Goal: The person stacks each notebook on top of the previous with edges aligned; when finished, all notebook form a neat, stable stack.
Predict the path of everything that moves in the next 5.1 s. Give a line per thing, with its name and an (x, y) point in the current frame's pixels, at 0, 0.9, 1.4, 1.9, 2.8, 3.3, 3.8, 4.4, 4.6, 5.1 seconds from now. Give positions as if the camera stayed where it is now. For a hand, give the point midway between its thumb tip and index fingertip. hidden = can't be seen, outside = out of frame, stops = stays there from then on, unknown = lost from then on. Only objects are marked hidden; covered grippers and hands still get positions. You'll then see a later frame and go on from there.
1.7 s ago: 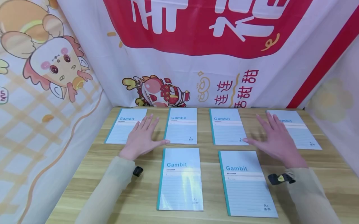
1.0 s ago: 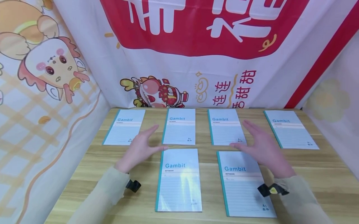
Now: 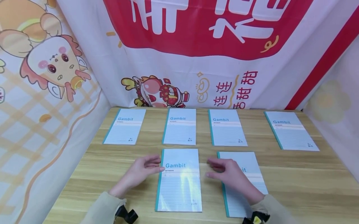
light blue Gambit notebook: (179, 179) (181, 180) (181, 180) (182, 179) (183, 159) (184, 145) (185, 136) (184, 125) (182, 122) (181, 118)
left hand: (159, 160) (159, 160) (161, 160) (161, 158) (161, 143) (162, 132) (163, 132) (163, 129) (162, 125) (161, 119)
right hand: (203, 165) (198, 164) (198, 165) (198, 164) (199, 161) (201, 148) (201, 138) (199, 129) (198, 126) (195, 122)

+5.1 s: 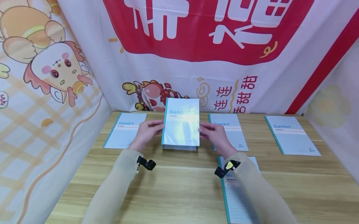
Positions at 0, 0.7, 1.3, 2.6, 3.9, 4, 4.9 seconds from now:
light blue Gambit notebook: (182, 121) (181, 127) (181, 130) stops
left hand: (161, 123) (162, 126) (163, 130) (163, 131) (163, 132) (163, 132) (162, 123)
right hand: (196, 126) (194, 129) (193, 132) (193, 134) (193, 135) (193, 135) (197, 126)

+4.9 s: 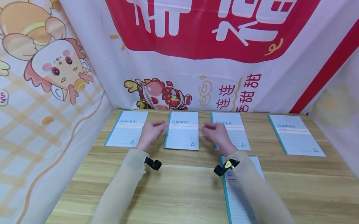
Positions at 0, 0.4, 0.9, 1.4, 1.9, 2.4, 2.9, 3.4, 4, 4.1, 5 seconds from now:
left hand: (163, 122) (168, 119) (178, 127) (186, 141) (200, 157) (218, 176) (222, 179) (219, 180) (220, 179) (221, 180) (219, 176)
right hand: (199, 125) (208, 121) (221, 123) (236, 133) (252, 147) (265, 161) (267, 172) (265, 175) (263, 176) (263, 176) (258, 174)

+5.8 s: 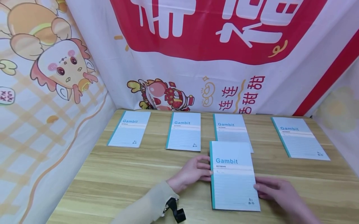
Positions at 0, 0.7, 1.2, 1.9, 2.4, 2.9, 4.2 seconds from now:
light blue Gambit notebook: (234, 175) (226, 168) (217, 160) (210, 153) (210, 144) (205, 138) (192, 130)
left hand: (209, 167) (202, 160) (195, 154) (187, 148) (187, 153) (182, 148) (171, 138)
right hand: (250, 180) (243, 179) (235, 170) (228, 161) (226, 153) (221, 148) (207, 138)

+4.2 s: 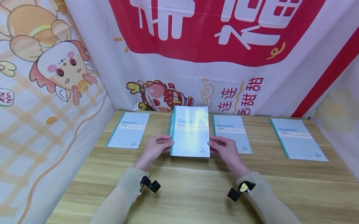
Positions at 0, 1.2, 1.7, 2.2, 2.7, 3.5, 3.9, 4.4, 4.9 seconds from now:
light blue Gambit notebook: (191, 131) (185, 124) (184, 127) (184, 129) stops
left hand: (170, 139) (164, 131) (164, 132) (165, 136) stops
right hand: (206, 139) (198, 132) (197, 134) (197, 135) (196, 135) (196, 138) stops

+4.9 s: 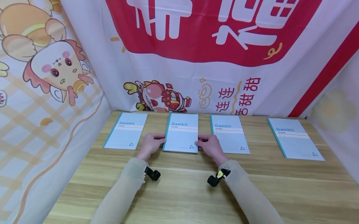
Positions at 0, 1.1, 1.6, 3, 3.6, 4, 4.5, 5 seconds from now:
left hand: (163, 137) (164, 137) (153, 134) (108, 130) (107, 131) (107, 132) (110, 133) (113, 133)
right hand: (194, 139) (194, 139) (195, 135) (161, 140) (150, 135) (146, 139) (144, 141) (142, 142)

